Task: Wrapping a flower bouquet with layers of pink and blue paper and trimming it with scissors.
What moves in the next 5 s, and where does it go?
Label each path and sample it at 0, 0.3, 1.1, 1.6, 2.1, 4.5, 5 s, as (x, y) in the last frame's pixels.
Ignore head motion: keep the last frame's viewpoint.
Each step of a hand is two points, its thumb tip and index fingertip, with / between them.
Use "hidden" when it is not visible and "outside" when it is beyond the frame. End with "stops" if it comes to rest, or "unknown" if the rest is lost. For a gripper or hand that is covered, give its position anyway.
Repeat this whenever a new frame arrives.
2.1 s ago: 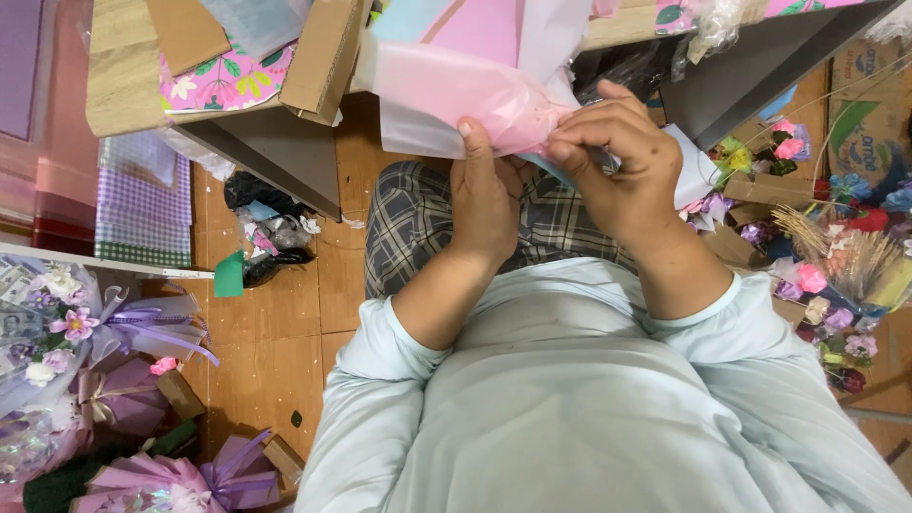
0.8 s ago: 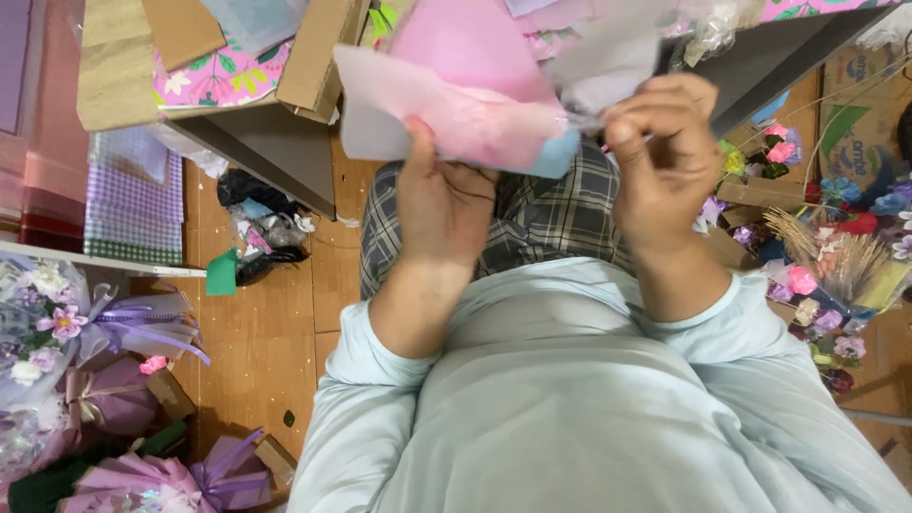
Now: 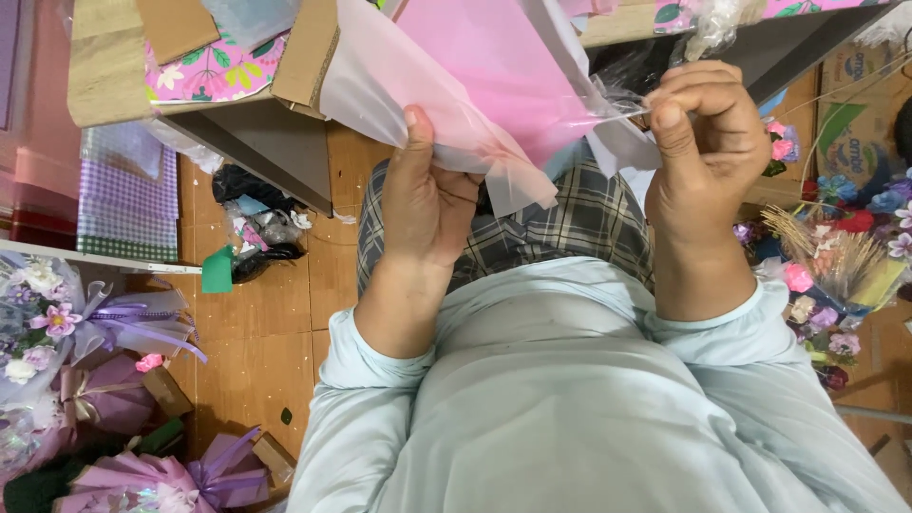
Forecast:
translucent white wrapping sheet: (584, 83) (597, 84) (767, 50) (558, 89) (533, 97) (420, 61) (427, 60)
translucent pale pink wrapping sheet: (420, 107) (414, 108) (387, 113) (560, 189) (551, 186) (488, 173) (492, 174)
pink wrapping sheet with gold border: (492, 68) (487, 69) (436, 96) (579, 99) (561, 54) (469, 28) (479, 30)
light blue wrapping sheet: (563, 157) (557, 160) (295, 0) (523, 203) (464, 102) hidden hidden
left hand: (410, 113)/(445, 98) (399, 116)/(427, 95) (373, 113)/(296, 72) (519, 126)/(548, 130) (519, 116)/(516, 148) (429, 109)/(441, 108) (441, 115)/(449, 123)
right hand: (661, 102)/(665, 110) (677, 97)/(682, 103) (898, 46)/(870, 78) (665, 171)/(643, 182) (637, 172)/(608, 191) (709, 33)/outside unknown

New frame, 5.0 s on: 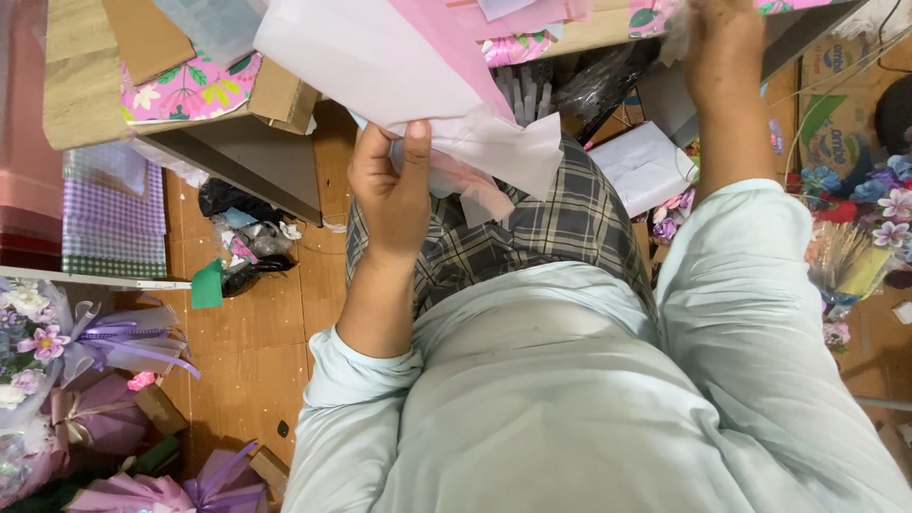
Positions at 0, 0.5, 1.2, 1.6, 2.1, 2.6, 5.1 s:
translucent white wrapping sheet: (399, 74) (416, 82) (494, 97) (498, 188) (562, 193) (487, 133) hidden
translucent pale pink wrapping sheet: (470, 185) (480, 192) (454, 173) (381, 115) (530, 124) (412, 82) (386, 129)
pink wrapping sheet with gold border: (449, 43) (465, 64) (377, 72) (356, 56) (533, 83) (379, 69) (376, 75)
light blue wrapping sheet: hidden (296, 10) (304, 25) (296, 49) (491, 90) (348, 97) (278, 68)
left hand: (415, 129)/(425, 135) (437, 139)/(436, 162) (435, 159)/(434, 132) (415, 150)/(408, 84) (531, 187)/(523, 205) (421, 146)/(421, 178) (387, 154)/(383, 123)

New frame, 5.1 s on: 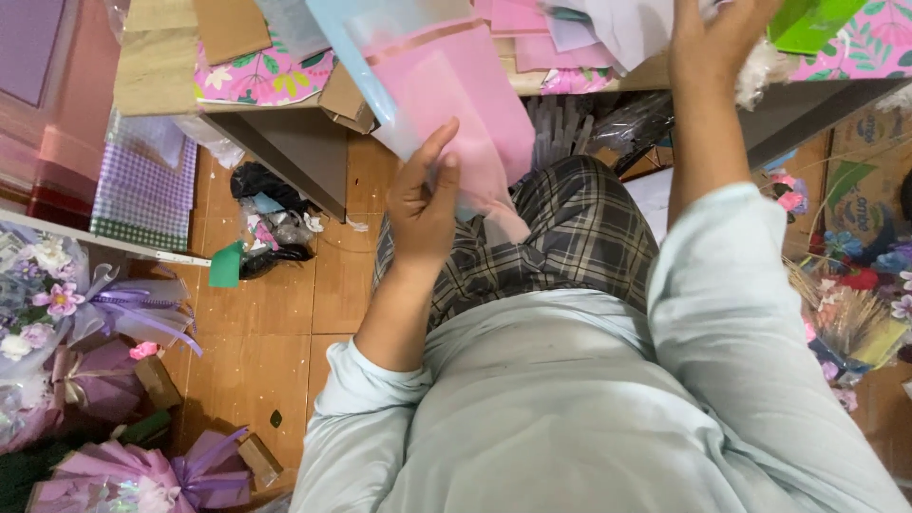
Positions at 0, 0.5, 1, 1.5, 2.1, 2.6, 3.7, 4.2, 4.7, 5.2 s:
translucent pale pink wrapping sheet: (453, 135) (515, 144) (581, 126) (575, 116) (557, 131) (599, 118) hidden hidden hidden hidden
pink wrapping sheet with gold border: (453, 83) (548, 83) (519, 133) (520, 168) (488, 148) (491, 137) (396, 83) (412, 91) (443, 88) (555, 83)
light blue wrapping sheet: (363, 64) (423, 82) (450, 86) (484, 95) (453, 101) (463, 95) (303, 51) (323, 63) (375, 74) (434, 80)
left hand: (451, 158)/(451, 129) (527, 190)/(493, 123) (521, 185)/(476, 136) (561, 194)/(561, 188) (518, 178)/(506, 192) (529, 186)/(497, 217) (403, 145)/(419, 146) (415, 149)/(428, 146) (446, 149)/(464, 127) (481, 170)/(454, 114)

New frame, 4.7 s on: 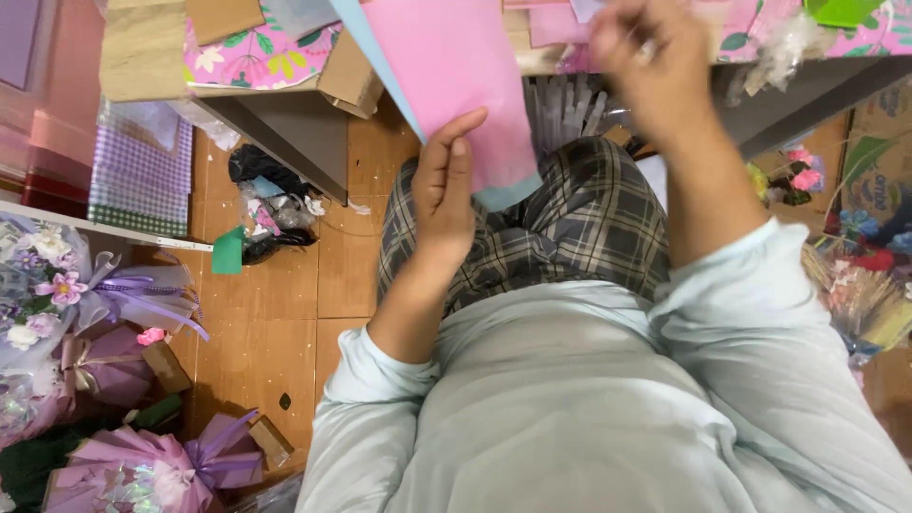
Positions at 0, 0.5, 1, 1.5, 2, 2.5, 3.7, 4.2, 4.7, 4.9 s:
pink wrapping sheet with gold border: (456, 78) (579, 72) (548, 98) (585, 81) (608, 26) (549, 90) (599, 98) (601, 97) (553, 100) (553, 98)
light blue wrapping sheet: (382, 64) (449, 73) (487, 80) (382, 69) (388, 85) (564, 183) (473, 50) (467, 48) (392, 40) (388, 43)
left hand: (460, 146)/(478, 120) (499, 171)/(469, 109) (550, 188)/(557, 152) (482, 151)/(467, 176) (470, 145)/(463, 129) (544, 154)/(527, 107) (567, 153)/(557, 136) (555, 153)/(552, 146) (538, 160)/(509, 122) (538, 152)/(501, 111)
right hand: (575, 66)/(580, 61) (592, 121)/(612, 98) (582, 161)/(600, 67) (654, 110)/(672, 99) outside (636, 87)/(655, 87) (599, 183)/(594, 178) (610, 180)/(602, 199) (598, 184)/(628, 187) (599, 178)/(622, 176)

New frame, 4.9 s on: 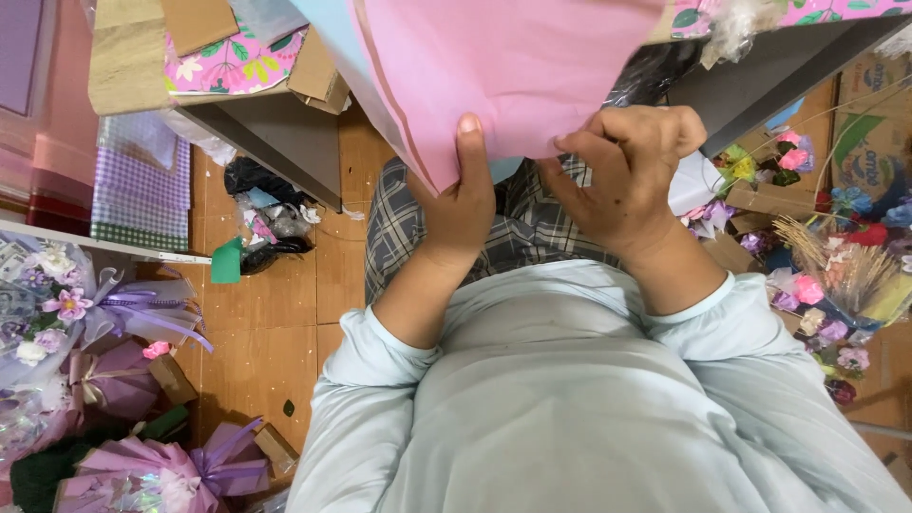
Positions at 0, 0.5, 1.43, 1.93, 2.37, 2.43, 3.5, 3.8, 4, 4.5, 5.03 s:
pink wrapping sheet with gold border: (492, 74) (471, 88) (560, 111) (458, 83) (470, 91) (471, 90) (502, 134) (498, 153) (501, 163) (562, 7) outside
light blue wrapping sheet: (331, 31) (496, 169) (527, 84) (607, 83) (546, 82) (541, 86) (438, 60) (435, 60) (451, 57) (297, 71) (361, 71)
left hand: (483, 127)/(446, 91) (467, 120)/(437, 87) (576, 180)/(560, 129) (547, 156)/(542, 149) (539, 156)/(548, 144) (539, 157)/(549, 145) (468, 135)/(480, 166) (463, 129)/(449, 179) (477, 134)/(475, 178) (397, 139)/(405, 105) (429, 139)/(331, 91)
right hand: (544, 148)/(564, 144) (543, 139)/(549, 150) (571, 140)/(574, 140) (556, 153)/(559, 141) (548, 156)/(555, 157) (548, 158)/(556, 158) (770, 36)/(807, 1) (761, 18)/(773, 18) (621, 98)/(638, 30) outside outside

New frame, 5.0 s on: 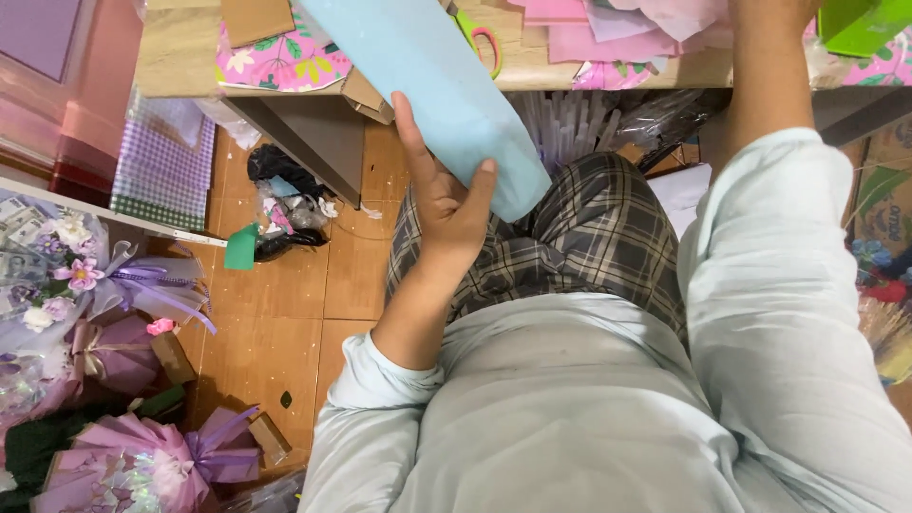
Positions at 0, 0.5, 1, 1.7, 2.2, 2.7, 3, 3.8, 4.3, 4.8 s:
pink wrapping sheet with gold border: (684, 11) (655, 40) hidden hidden hidden hidden hidden hidden hidden hidden
light blue wrapping sheet: (435, 88) (562, 129) (625, 136) (614, 129) (639, 48) outside stops
blue flower bouquet with cardboard base: (365, 97) (365, 97) (365, 97) (365, 97) (417, 22) (419, 18) (456, 58) (406, 165) (376, 186) (371, 207)
green and pink scissors: (479, 43) (479, 43) (479, 43) (479, 43) (479, 43) (479, 43) (479, 43) (479, 43) (467, 32) (516, 119)
left hand: (486, 159)/(395, 102) (560, 195)/(462, 103) (554, 179)/(529, 107) (553, 151)/(537, 101) (433, 63)/(403, 26) (427, 66)/(382, 19) (486, 104)/(416, 52) (405, 161)/(373, 123) (348, 180)/(338, 133) (329, 178)/(341, 133)
right hand: outside (575, 154)/(604, 149) (637, 164)/(657, 125) unknown

